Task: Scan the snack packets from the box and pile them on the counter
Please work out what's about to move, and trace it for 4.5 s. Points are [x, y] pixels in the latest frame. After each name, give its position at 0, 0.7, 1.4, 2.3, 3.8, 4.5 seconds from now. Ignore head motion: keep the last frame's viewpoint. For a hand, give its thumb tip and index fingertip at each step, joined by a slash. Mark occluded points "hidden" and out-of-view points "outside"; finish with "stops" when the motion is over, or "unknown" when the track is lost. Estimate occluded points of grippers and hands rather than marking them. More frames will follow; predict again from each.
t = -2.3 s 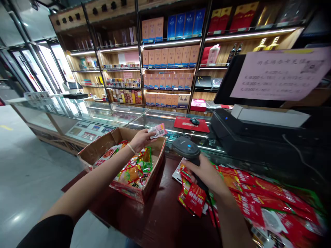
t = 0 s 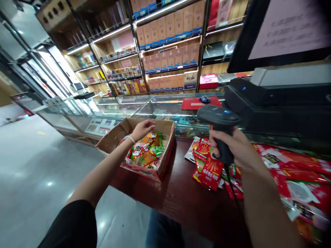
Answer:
black barcode scanner: [220, 124] [191, 132] [211, 137] [289, 195] [262, 194] outside
red-edged orange snack packet: hidden [144, 143] [158, 134] [199, 165] [209, 160] [249, 159]
left hand: [156, 127]/[155, 125] [149, 157]/[149, 152] [155, 127]/[155, 127] [189, 145]/[211, 153] [208, 160]/[208, 154] [245, 153]/[244, 150]
right hand: [210, 131]/[214, 134] [183, 141]/[190, 143] [202, 146]/[209, 149] [272, 199]/[279, 206] [250, 199]/[258, 204] outside

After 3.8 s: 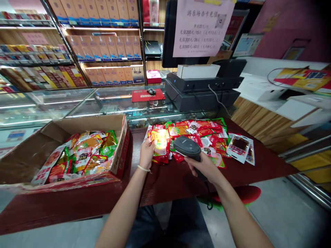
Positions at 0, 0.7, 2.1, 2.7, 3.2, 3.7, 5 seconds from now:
black barcode scanner: [189, 151] [223, 145] [151, 129] [127, 127] [132, 127] [165, 129] [186, 141]
red-edged orange snack packet: [160, 141] [183, 131] stops
small white snack packet with black label: hidden hidden hidden [82, 145] [81, 137] [111, 116] [149, 139]
left hand: [158, 141]/[158, 137] [179, 128]/[179, 126] [99, 123]/[100, 119] [84, 153]/[88, 144] [80, 138]/[79, 138] [110, 122]/[106, 123] [149, 136]/[152, 135]
right hand: [184, 157]/[189, 158] [217, 150]/[220, 151] [144, 138]/[152, 140] [121, 135]/[130, 135] [126, 136]/[134, 136] [157, 138]/[164, 144] [180, 148]/[186, 152]

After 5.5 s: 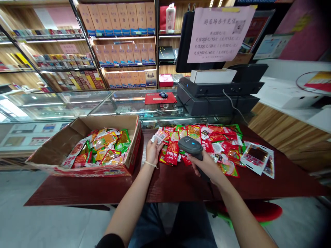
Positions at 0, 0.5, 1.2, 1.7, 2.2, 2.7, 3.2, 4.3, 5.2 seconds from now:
black barcode scanner: [192, 149] [192, 151] [229, 147] [184, 141] [141, 133] [141, 134] [163, 138] [217, 146] [247, 147]
small white snack packet with black label: [159, 136] [159, 139] [188, 135] stops
orange snack packet: hidden hidden hidden hidden [107, 140] [109, 139] [120, 126] [168, 133] [201, 134]
left hand: [158, 138]/[157, 138] [160, 138]/[158, 138] [183, 143]/[189, 136] [146, 132]/[147, 127] [100, 139]/[101, 135] [106, 147]/[107, 142] [116, 128]/[116, 126] [168, 138]/[167, 134] [202, 140]/[204, 136]
right hand: [187, 155]/[191, 152] [189, 158]/[191, 155] [221, 154]/[225, 156] [177, 149]/[182, 153] [135, 142]/[143, 142] [135, 143]/[142, 143] [157, 147]/[163, 146] [208, 153]/[212, 155] [237, 152]/[238, 158]

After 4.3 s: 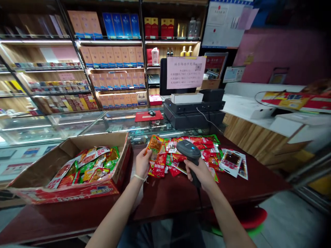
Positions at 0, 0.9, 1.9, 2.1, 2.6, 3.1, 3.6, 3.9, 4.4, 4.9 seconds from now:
black barcode scanner: [190, 153] [213, 152] [134, 140] [122, 139] [125, 136] [130, 133] [157, 134] [173, 136] [171, 145] [174, 143]
orange snack packet: [155, 147] [186, 145] [184, 148] stops
white snack packet with dark window: hidden hidden [86, 153] [86, 153] [96, 152] [94, 143] [120, 129] [145, 132] [145, 144] [145, 144]
left hand: [153, 150]/[153, 147] [185, 151]/[187, 147] [94, 140]/[95, 137] [87, 145]/[87, 142] [95, 163]/[97, 155] [94, 151]/[92, 151] [122, 135]/[123, 132] [147, 138]/[145, 136] [152, 147]/[152, 149] [151, 147]/[151, 151]
right hand: [184, 159]/[188, 162] [206, 157]/[210, 162] [129, 148]/[136, 149] [116, 147]/[124, 147] [119, 143]/[125, 143] [124, 139]/[131, 140] [152, 140]/[157, 143] [169, 141]/[172, 144] [168, 150]/[171, 148] [171, 147]/[175, 149]

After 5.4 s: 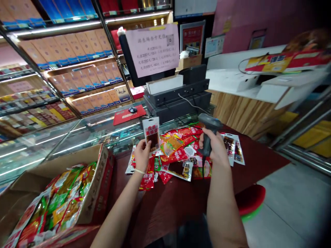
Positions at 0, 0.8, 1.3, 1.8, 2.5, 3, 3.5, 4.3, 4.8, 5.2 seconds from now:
black barcode scanner: [209, 127] [219, 125] [146, 129] [80, 157] [79, 159] [96, 144] [106, 137] [157, 128] [208, 134] [196, 134]
white snack packet with dark window: [152, 134] [183, 133] [189, 133] stops
green snack packet: [67, 183] [67, 183] [67, 183] [67, 183] [68, 181] [61, 165] [89, 143] [113, 132] [172, 140] [170, 143]
left hand: [151, 142]/[151, 142] [174, 138]/[176, 136] [105, 154]/[108, 149] [43, 189]/[45, 186] [72, 196]/[68, 188] [55, 173]/[61, 168] [86, 149]/[88, 147] [107, 144]/[107, 137] [164, 152]/[166, 146] [160, 153]/[161, 146]
right hand: [202, 129]/[206, 134] [211, 127]/[213, 133] [140, 137]/[147, 141] [70, 171]/[85, 166] [69, 172]/[84, 165] [87, 154]/[100, 150] [98, 146]/[110, 141] [152, 136]/[159, 136] [202, 139]/[207, 141] [190, 140]/[196, 142]

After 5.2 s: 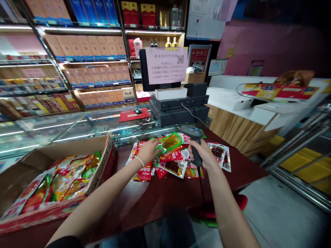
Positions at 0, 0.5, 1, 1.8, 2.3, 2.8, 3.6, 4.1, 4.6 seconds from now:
black barcode scanner: [193, 136] [138, 134] [97, 146] [105, 145] [124, 148] [137, 155] [189, 144] [198, 144] [179, 146]
red-edged orange snack packet: hidden hidden [70, 182] [68, 175] [62, 155] [93, 155] [154, 143] [172, 143] [168, 162]
left hand: [160, 149]/[162, 144] [90, 148]/[93, 145] [77, 191]/[85, 178] [77, 168]/[75, 167] [76, 157]/[68, 149] [106, 152]/[109, 146] [156, 143]/[159, 139] [170, 149]/[174, 144] [152, 147]/[156, 142]
right hand: [188, 140]/[193, 143] [131, 142]/[136, 142] [89, 155]/[98, 154] [97, 154]/[105, 153] [116, 158]/[125, 160] [130, 165]/[137, 163] [181, 150]/[187, 153] [191, 149]/[195, 153] [172, 152]/[179, 154]

